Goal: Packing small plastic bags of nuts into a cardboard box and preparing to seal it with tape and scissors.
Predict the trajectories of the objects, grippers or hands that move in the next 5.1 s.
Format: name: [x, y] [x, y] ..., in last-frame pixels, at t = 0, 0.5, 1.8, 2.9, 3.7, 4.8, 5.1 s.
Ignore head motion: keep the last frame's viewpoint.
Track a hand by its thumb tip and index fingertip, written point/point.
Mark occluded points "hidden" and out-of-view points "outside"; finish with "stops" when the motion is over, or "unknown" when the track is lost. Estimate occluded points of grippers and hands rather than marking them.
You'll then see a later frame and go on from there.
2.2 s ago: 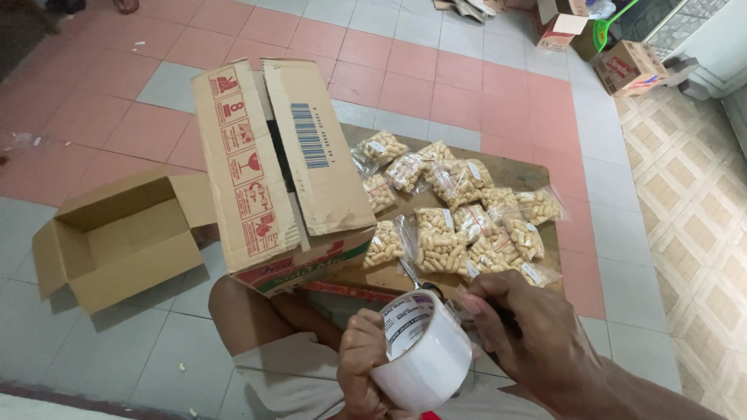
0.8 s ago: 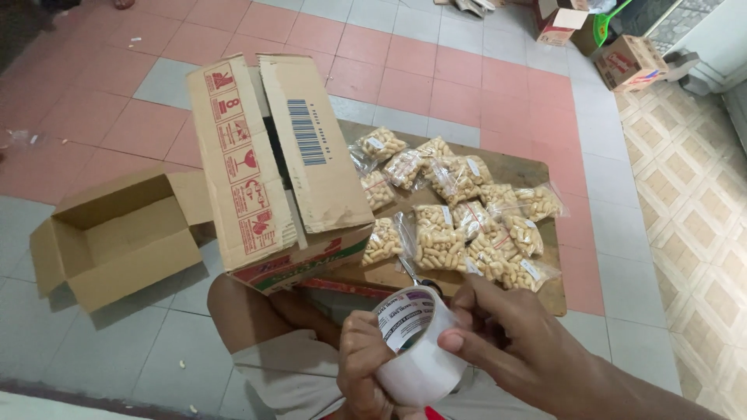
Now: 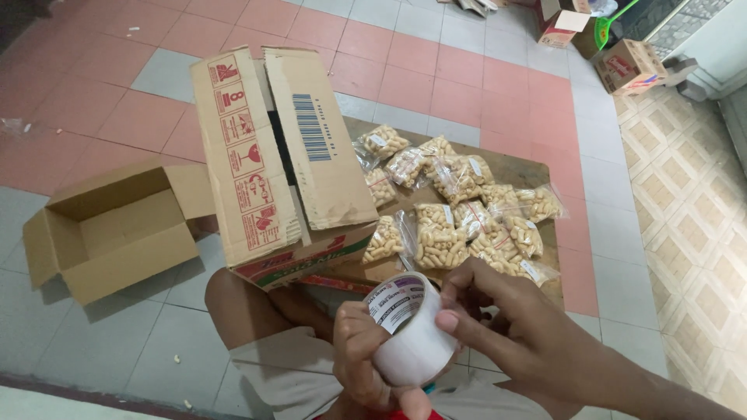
roll of clear packing tape: [410, 330] [424, 313] [440, 333] [435, 339] [436, 342] [444, 365] [454, 371]
left hand: outside/[390, 342] [449, 343]/[400, 316] [463, 341]/[424, 364] [445, 338]/[414, 364] [449, 347]/[418, 367] [433, 380]/[410, 384] [437, 410]/[410, 407]
right hand: [443, 316]/[448, 316] [456, 300]/[469, 305] [480, 344]/[477, 322] [459, 347]/[477, 341] [469, 331]/[494, 341] [512, 299]/[547, 308] [530, 284]/[568, 301]

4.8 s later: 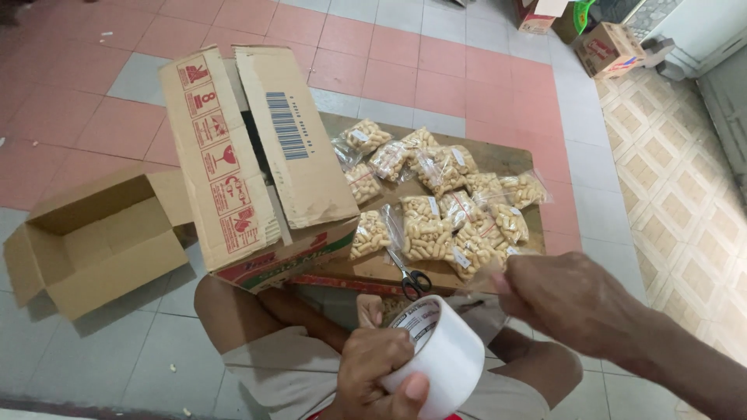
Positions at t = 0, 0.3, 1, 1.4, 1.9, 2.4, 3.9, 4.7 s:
roll of clear packing tape: [432, 356] [439, 362] [456, 343] [460, 361] [432, 350] [400, 319] [415, 308] [414, 334]
left hand: [416, 372]/[397, 378] [421, 402]/[397, 401] [461, 365]/[411, 377] [448, 398]/[406, 401] [423, 374]/[408, 379] [392, 324]/[364, 343] [407, 311]/[387, 330] [411, 341]/[394, 351]
right hand: [497, 286]/[532, 294] [513, 271]/[550, 285] [536, 263]/[572, 283] [558, 222]/[597, 255] [575, 236]/[601, 256] [586, 216]/[581, 235] [547, 284]/[542, 267] [461, 329]/[437, 291]

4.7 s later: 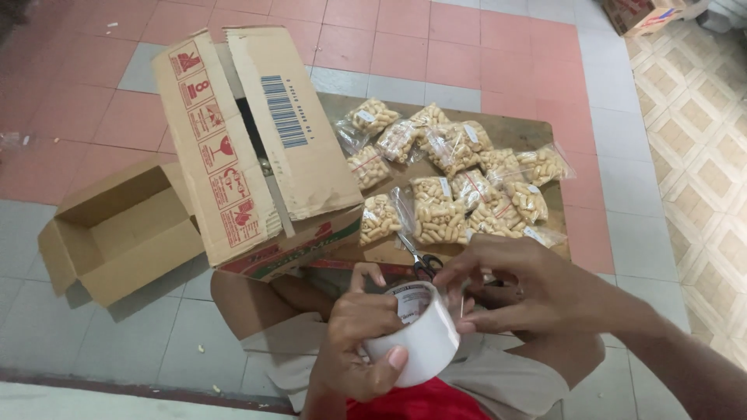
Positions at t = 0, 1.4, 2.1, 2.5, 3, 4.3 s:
roll of clear packing tape: [412, 334] [403, 344] [413, 363] [400, 355] [391, 320] [391, 282]
left hand: [406, 344]/[392, 351] [398, 370]/[389, 363] [402, 389]/[397, 378] [388, 379]/[378, 374] [461, 329]/[379, 367] [382, 322]/[353, 326]
right hand: [463, 327]/[437, 287] [474, 317]/[491, 318] [523, 373]/[546, 361] [505, 342]/[548, 315] [469, 250]/[515, 236] [465, 120]/[501, 114]

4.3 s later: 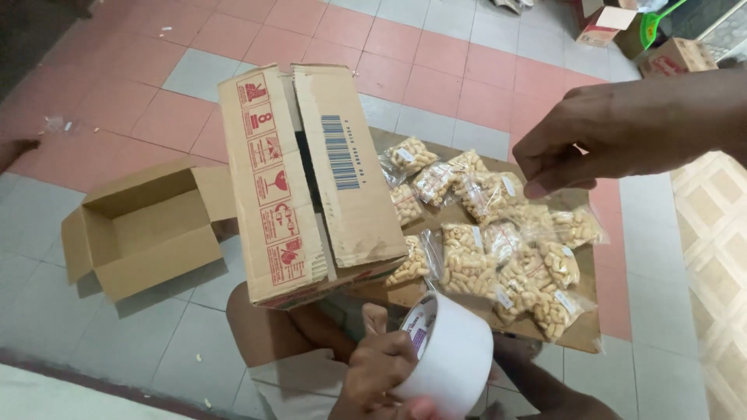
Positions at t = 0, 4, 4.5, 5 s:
roll of clear packing tape: [444, 354] [448, 322] [418, 356] [405, 374]
left hand: [435, 400]/[397, 393] [465, 337]/[456, 293] [441, 361]/[397, 317] [396, 381]/[412, 346]

